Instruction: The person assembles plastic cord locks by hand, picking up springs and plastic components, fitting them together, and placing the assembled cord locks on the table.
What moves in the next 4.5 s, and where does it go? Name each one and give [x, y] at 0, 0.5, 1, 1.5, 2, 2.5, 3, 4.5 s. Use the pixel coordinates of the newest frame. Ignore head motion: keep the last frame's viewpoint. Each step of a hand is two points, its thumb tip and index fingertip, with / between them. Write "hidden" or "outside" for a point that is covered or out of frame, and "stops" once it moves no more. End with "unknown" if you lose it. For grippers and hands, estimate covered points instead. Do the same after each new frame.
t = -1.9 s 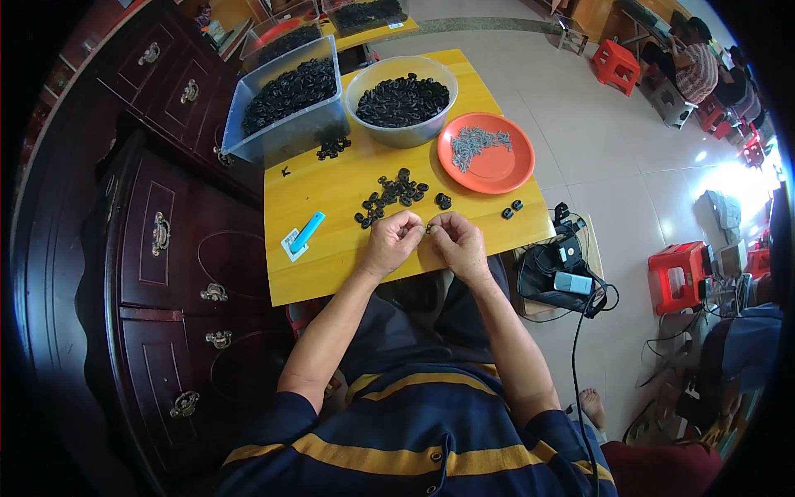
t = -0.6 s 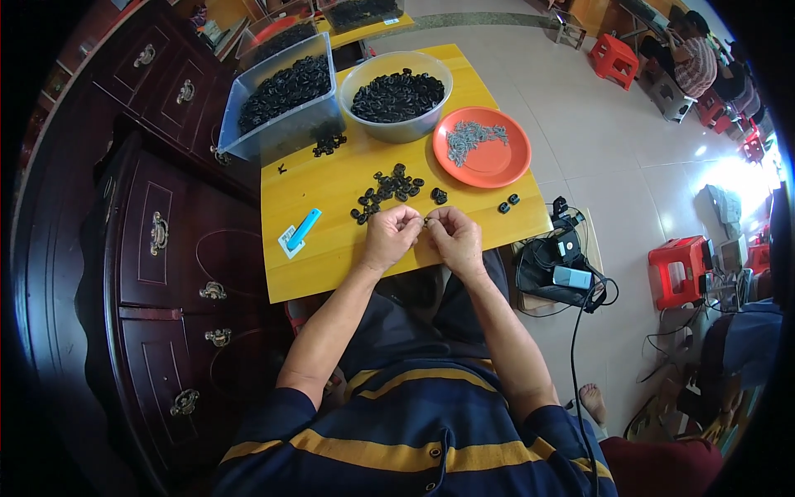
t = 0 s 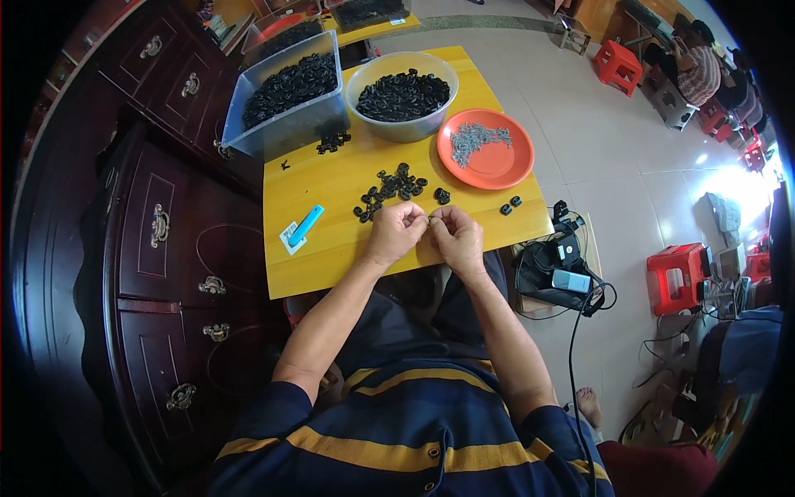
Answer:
black cord lock plunger: [431, 220] [465, 208] [467, 207] [459, 190] [452, 195] [426, 217] stops
black cord lock housing: [440, 194] [440, 194] [439, 211] [430, 211] [419, 210] [408, 210] [412, 214] [419, 218]
left hand: [424, 218]/[424, 222] [434, 207]/[438, 196] [439, 212]/[437, 208] [456, 247]/[457, 242] [449, 249]/[452, 240] [406, 211]/[409, 203] [407, 215]/[413, 206] [422, 231]/[426, 205]
right hand: [435, 217]/[435, 219] [468, 206]/[467, 204] [471, 207]/[470, 205] [465, 191]/[463, 190] [457, 195]/[457, 194] [431, 214]/[430, 213] [427, 219]/[426, 216] [426, 216]/[421, 222]

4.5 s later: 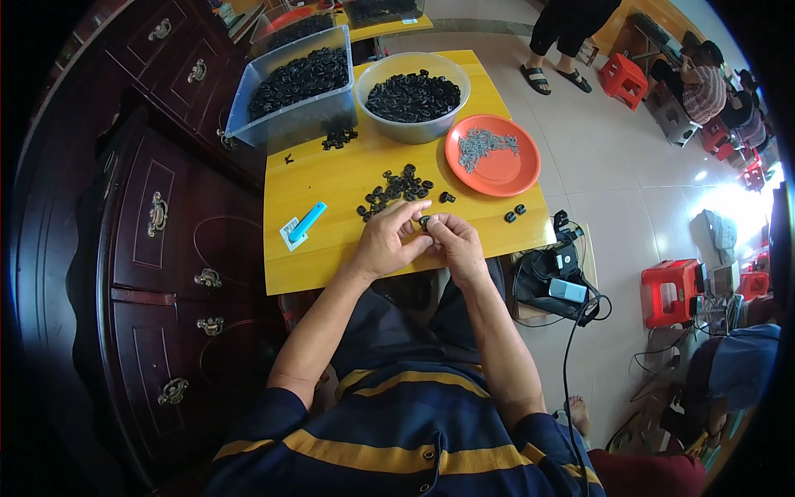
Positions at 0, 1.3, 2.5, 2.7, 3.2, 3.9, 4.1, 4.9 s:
black cord lock plunger: [426, 224] [437, 222] [479, 224] [493, 226] [497, 222] [503, 217] stops
black cord lock housing: [424, 221] [433, 222] [478, 224] [493, 226] [497, 222] [503, 217] stops
left hand: [426, 234]/[432, 209] [434, 225]/[437, 214] [449, 221]/[450, 190] [448, 212]/[447, 184] [441, 200]/[438, 191] [447, 180]/[448, 172] [473, 164]/[473, 159] [482, 164]/[478, 162]
right hand: [431, 220]/[425, 225] [445, 218]/[440, 225] [488, 211]/[486, 217] [502, 222]/[505, 225] [503, 208]/[507, 210] [449, 205]/[458, 205] [453, 215]/[461, 214] [450, 214]/[455, 212]

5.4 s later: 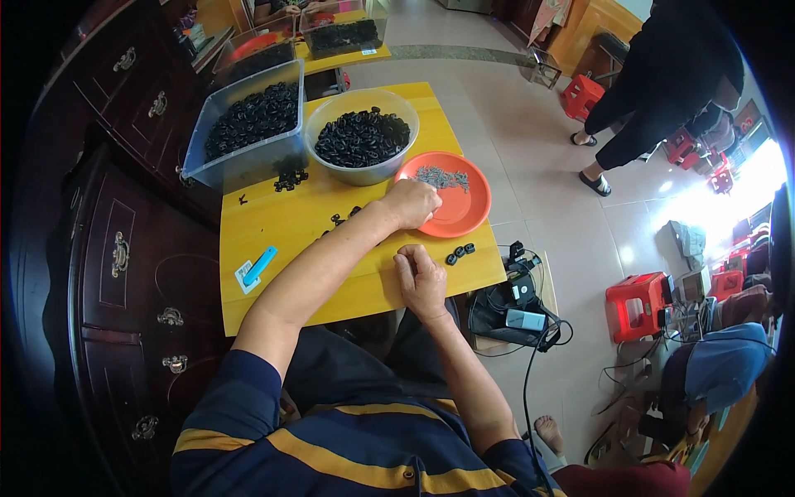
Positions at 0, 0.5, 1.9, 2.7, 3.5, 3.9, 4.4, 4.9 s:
left hand: [427, 213]/[425, 213] [426, 211]/[424, 208] [358, 250]/[367, 248] [375, 254]/[374, 242] [375, 254]/[378, 234] [379, 252]/[379, 235] [379, 251]/[380, 240] [377, 252]/[378, 242]

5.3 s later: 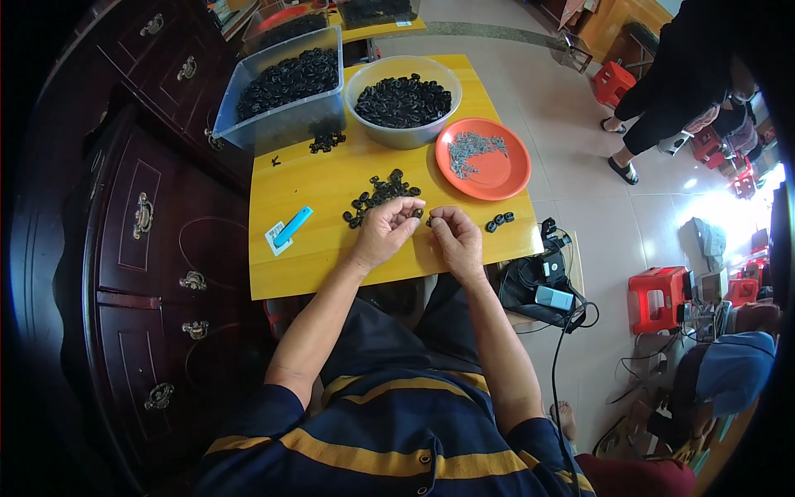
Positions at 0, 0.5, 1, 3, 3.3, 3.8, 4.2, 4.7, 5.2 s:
black cord lock plunger: [430, 222] [428, 222] [427, 223] hidden [487, 221] stops
black cord lock housing: [417, 214] [422, 219] [426, 222] hidden [487, 221] stops
black cord lock plunger: hidden hidden hidden hidden hidden [347, 215] [377, 267] hidden hidden
left hand: [417, 221]/[421, 206] [420, 225]/[427, 209] [424, 231]/[435, 216] [358, 230]/[356, 214] [361, 226]/[362, 214] [371, 237]/[369, 230] [380, 277]/[376, 265] [384, 253]/[384, 249] [440, 213]/[443, 204]
right hand: [434, 220]/[433, 214] [434, 221]/[431, 216] [432, 222]/[426, 223] [476, 216]/[482, 217] [413, 228]/[419, 229] [412, 228]/[418, 230] [410, 228]/[416, 229] [408, 233]/[407, 236] [443, 222]/[439, 219]

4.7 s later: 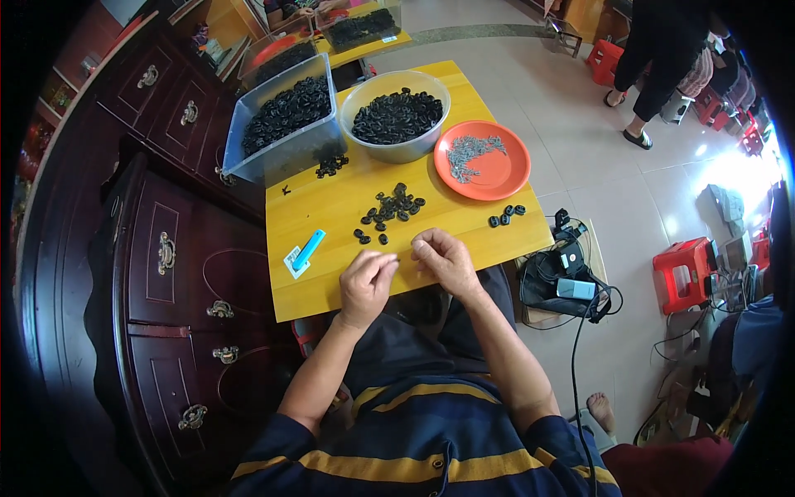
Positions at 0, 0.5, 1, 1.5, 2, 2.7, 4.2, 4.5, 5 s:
black cord lock plunger: hidden hidden hidden hidden [443, 234] [418, 239] stops
small metal spring: hidden hidden hidden hidden [439, 186] [408, 235] hidden hidden hidden
left hand: [396, 265]/[395, 261] [445, 220]/[447, 211] [474, 178]/[475, 178] [475, 176]/[472, 175] [437, 189]/[434, 188] [403, 237]/[403, 227] [384, 242]/[383, 233] [389, 247]/[384, 245] [402, 246]/[403, 232]
right hand: [417, 243]/[417, 246] [450, 228]/[446, 226] [443, 239]/[445, 232] [443, 239]/[445, 234] [447, 234]/[445, 228] [421, 239]/[421, 231] stops

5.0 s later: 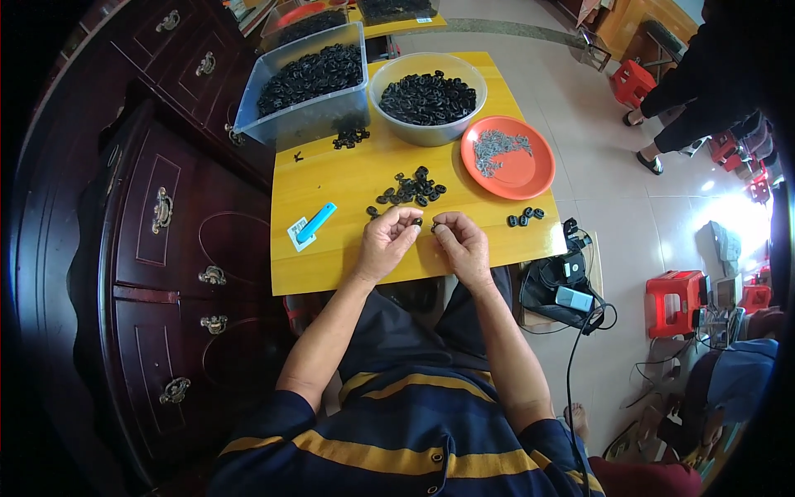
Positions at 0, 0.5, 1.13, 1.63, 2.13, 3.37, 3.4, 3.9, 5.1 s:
black cord lock plunger: [435, 227] [437, 227] [433, 229] [432, 230] [431, 226] [439, 230] [440, 230] [459, 231] [513, 234]
black cord lock housing: [416, 222] [409, 222] [410, 221] [417, 222] [423, 225] [437, 230] [437, 230] [459, 231] [513, 234]
left hand: [417, 231]/[420, 217] [413, 228]/[414, 218] [411, 221]/[414, 215] [416, 229]/[418, 217] [423, 234]/[425, 219] [438, 235]/[442, 220] [438, 234]/[442, 220] [446, 236]/[447, 219] [389, 186]/[388, 176]
right hand: [438, 228]/[436, 223] [440, 227]/[438, 222] [438, 229]/[436, 224] [437, 229]/[435, 224] [436, 228]/[434, 223] [447, 224]/[443, 231] [448, 224]/[443, 231] [469, 225]/[465, 232] [427, 226]/[430, 224]

